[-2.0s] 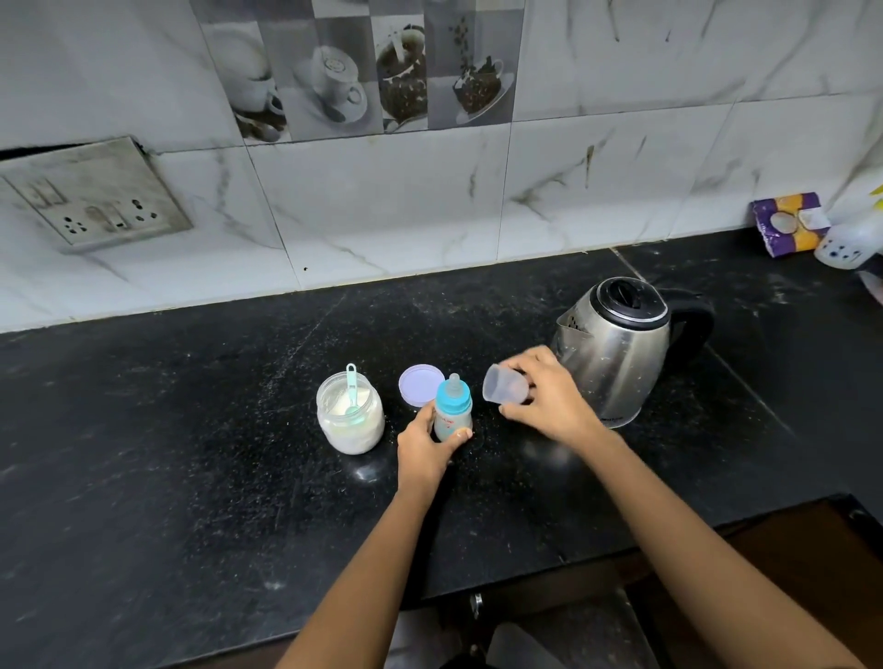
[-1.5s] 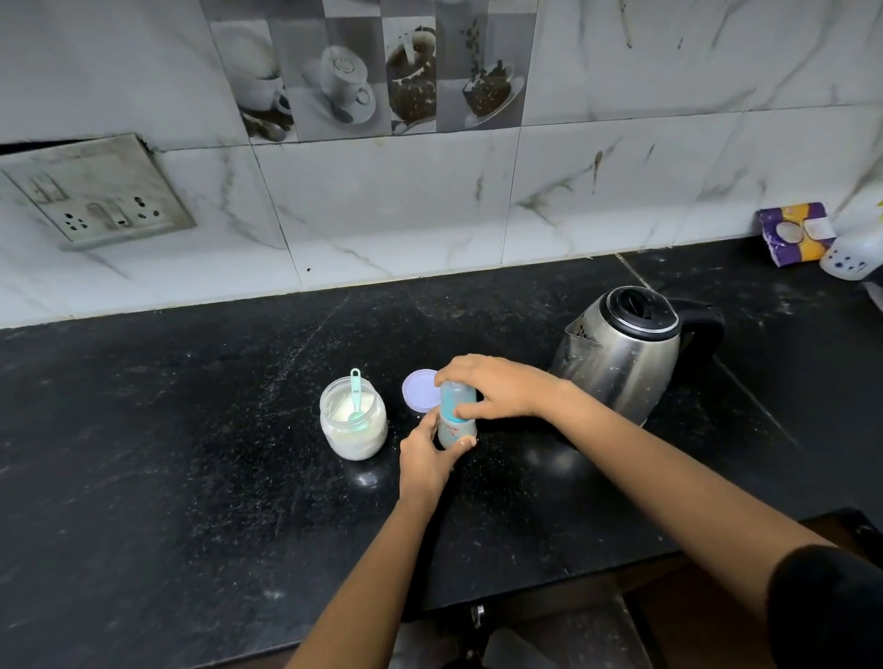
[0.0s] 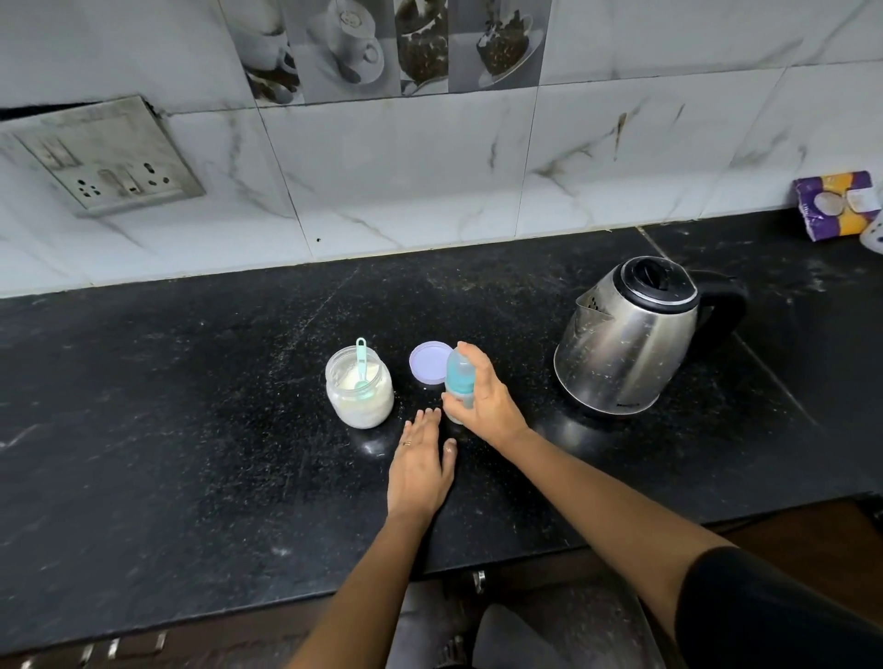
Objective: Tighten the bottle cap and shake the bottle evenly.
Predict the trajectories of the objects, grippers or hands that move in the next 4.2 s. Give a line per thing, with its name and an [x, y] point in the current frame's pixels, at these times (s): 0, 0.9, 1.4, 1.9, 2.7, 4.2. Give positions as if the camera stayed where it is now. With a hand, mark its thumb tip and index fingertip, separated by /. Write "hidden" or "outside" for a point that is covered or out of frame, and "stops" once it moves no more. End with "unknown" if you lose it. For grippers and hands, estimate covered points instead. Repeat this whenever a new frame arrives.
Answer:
baby bottle with blue collar: [459, 395] [503, 328] [520, 336] [512, 335] [514, 376] [523, 364]
clear plastic bottle cap: [461, 366] [501, 286] [487, 282] [502, 292] [495, 315] [520, 310]
right hand: [447, 397]/[458, 345] [509, 276]/[473, 291] [514, 297]/[464, 311] [517, 299]/[476, 305] [507, 332]/[468, 329] [530, 329]/[493, 325]

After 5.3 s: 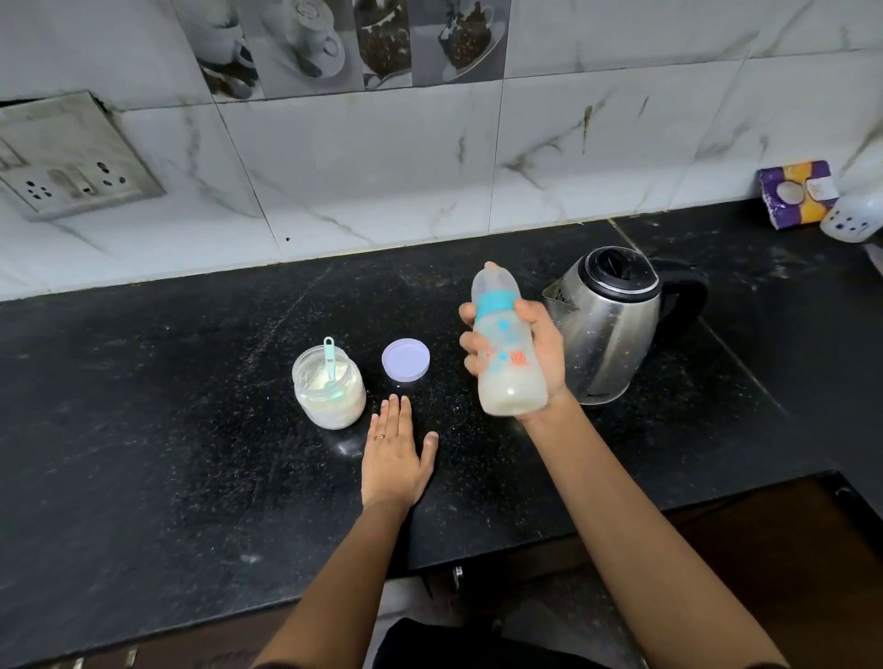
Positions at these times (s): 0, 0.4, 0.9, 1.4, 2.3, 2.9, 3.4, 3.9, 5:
baby bottle with blue collar: [506, 353] [498, 361] [486, 372] [496, 377] [506, 362] [488, 324] [482, 332] [470, 367] [481, 348]
clear plastic bottle cap: [494, 283] [491, 304] [469, 311] [480, 313] [499, 291] [490, 260] [480, 269] [449, 294] [465, 277]
right hand: [502, 306]/[466, 301] [501, 320]/[466, 320] [474, 327]/[441, 329] [485, 327]/[455, 330] [500, 304]/[458, 286] [505, 277]/[458, 285] [491, 283]/[449, 281] [458, 302]/[424, 283] [477, 286]/[445, 269]

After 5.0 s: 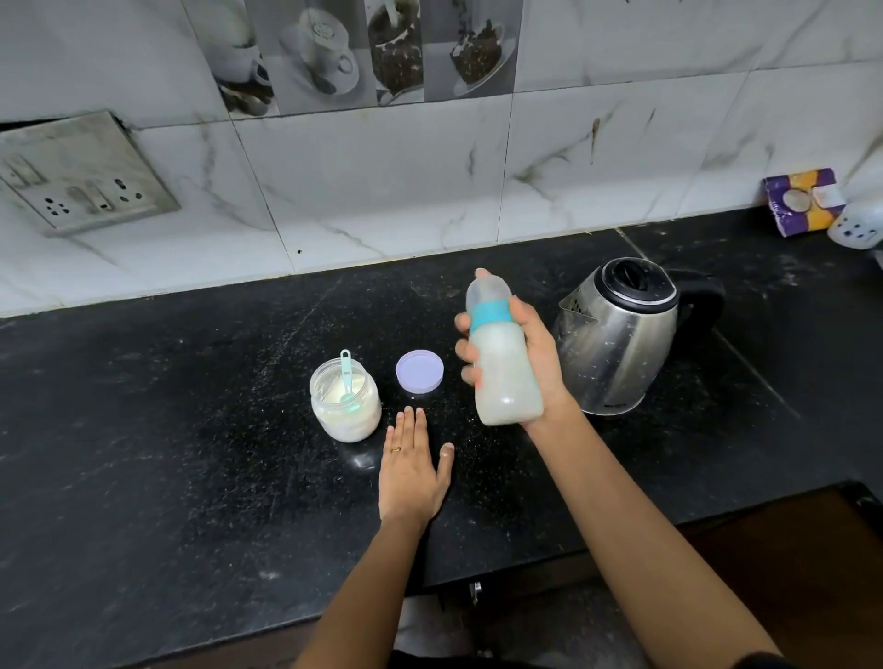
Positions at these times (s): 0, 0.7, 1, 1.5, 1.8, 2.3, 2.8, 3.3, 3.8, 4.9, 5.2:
baby bottle with blue collar: [504, 361] [507, 378] [512, 382] [508, 365] [514, 361] [502, 339] [522, 332] [516, 371] [512, 372] [511, 357] [510, 347]
clear plastic bottle cap: [487, 291] [492, 304] [496, 310] [499, 298] [498, 292] [494, 266] [508, 265] [492, 296] [488, 303] [512, 290] [523, 289]
right hand: [500, 300]/[467, 284] [501, 316]/[468, 289] [503, 322]/[467, 299] [505, 318]/[469, 309] [509, 302]/[475, 292] [506, 297]/[460, 290] [513, 283]/[475, 275] [498, 313]/[463, 285] [494, 317]/[466, 302] [504, 307]/[480, 304] [508, 299]/[490, 304]

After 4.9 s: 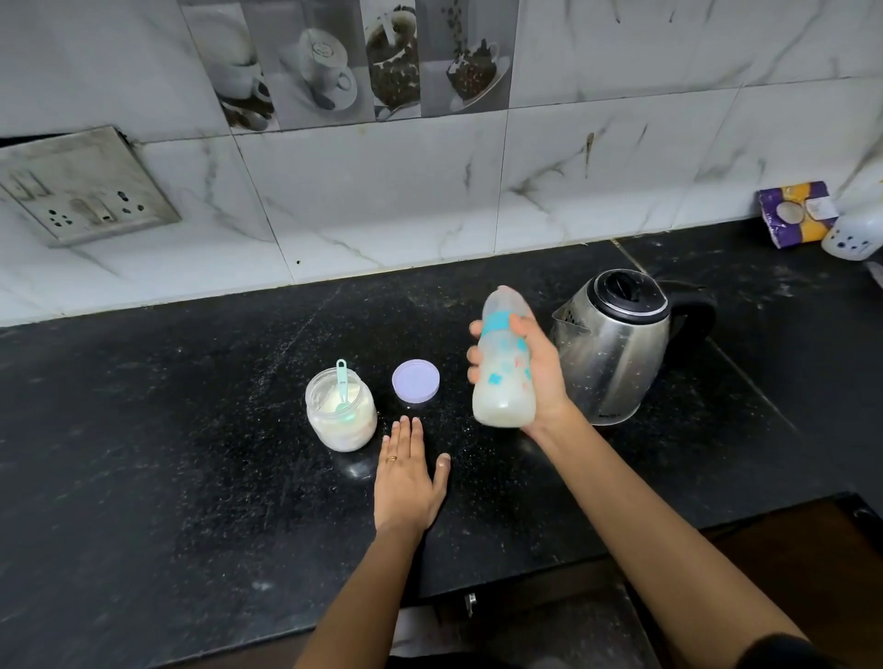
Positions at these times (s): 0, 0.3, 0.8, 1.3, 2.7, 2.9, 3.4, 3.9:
baby bottle with blue collar: [504, 367] [502, 357] [492, 360] [478, 373] [477, 396] [499, 356] [485, 371] [482, 345]
clear plastic bottle cap: [504, 301] [515, 300] [504, 295] [483, 304] [472, 321] [513, 297] [475, 301] [480, 279]
right hand: [496, 318]/[474, 315] [501, 310]/[483, 314] [484, 316]/[481, 299] [464, 327]/[460, 301] [463, 347]/[457, 307] [500, 306]/[483, 308] [470, 325]/[458, 292] [484, 297]/[463, 289]

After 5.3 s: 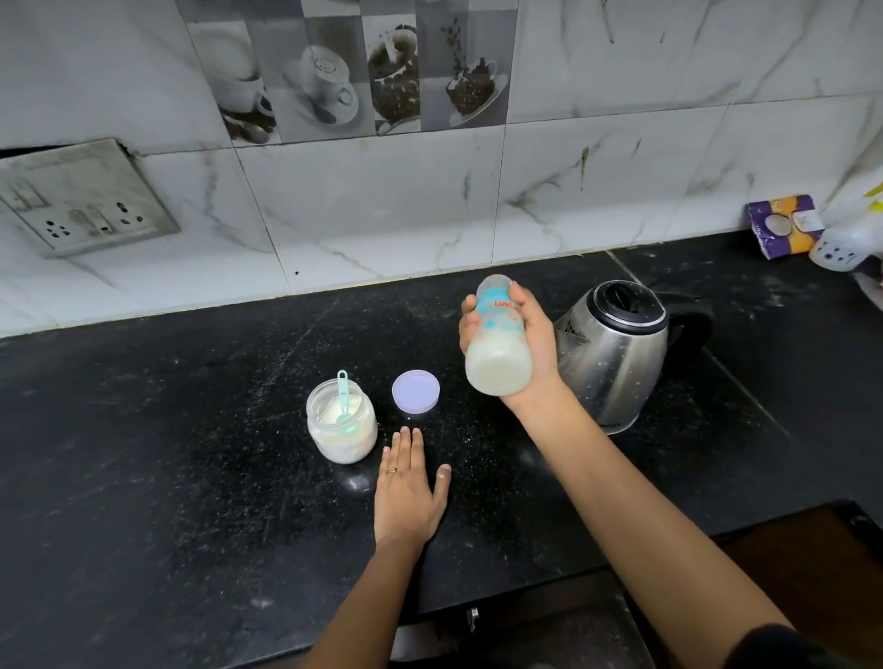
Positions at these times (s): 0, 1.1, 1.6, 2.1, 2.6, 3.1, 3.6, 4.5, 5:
baby bottle with blue collar: [498, 342] [503, 365] [505, 341] [498, 367] [493, 372] [486, 377] [489, 388] [466, 355] [501, 392]
clear plastic bottle cap: [495, 284] [479, 301] [508, 289] [487, 300] [480, 309] [479, 317] [471, 325] [473, 291] [465, 310]
right hand: [502, 295]/[468, 298] [488, 311]/[458, 312] [515, 294]/[479, 298] [494, 315]/[463, 303] [487, 326]/[454, 321] [475, 323]/[453, 327] [478, 337]/[452, 339] [473, 312]/[446, 302] [466, 321]/[425, 292]

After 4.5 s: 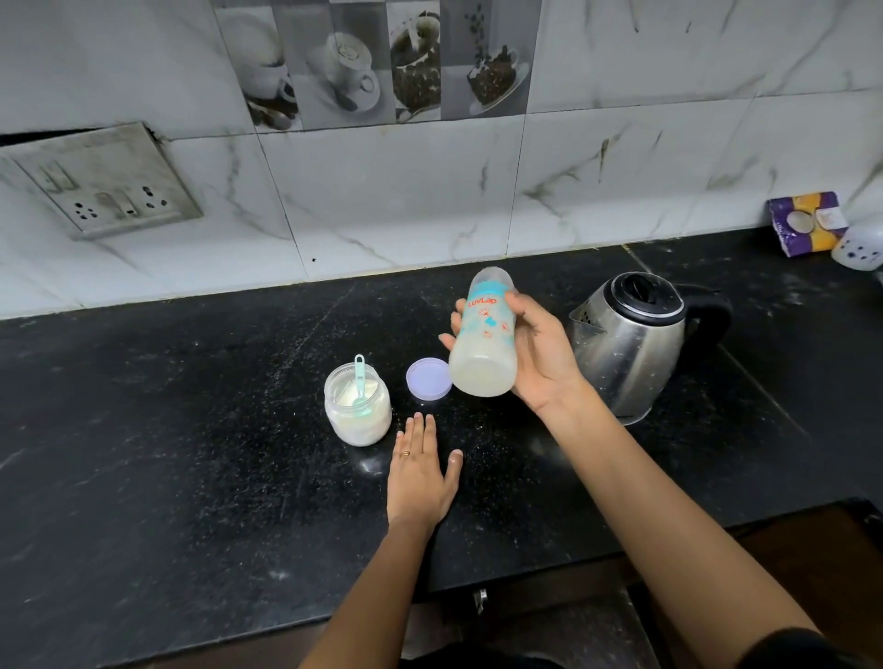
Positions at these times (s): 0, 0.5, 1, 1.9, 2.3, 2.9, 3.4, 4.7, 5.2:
baby bottle with blue collar: [484, 341] [520, 375] [511, 343] [506, 344] [498, 377] [500, 379] [514, 355] [508, 355] [518, 337]
clear plastic bottle cap: [493, 277] [487, 294] [496, 277] [501, 280] [475, 306] [484, 306] [520, 295] [483, 280] [518, 267]
right hand: [494, 297]/[465, 289] [488, 304]/[447, 276] [499, 293]/[464, 292] [505, 296]/[470, 296] [480, 319]/[457, 297] [486, 322]/[466, 298] [508, 300]/[484, 309] [494, 297]/[456, 286] [523, 286]/[488, 280]

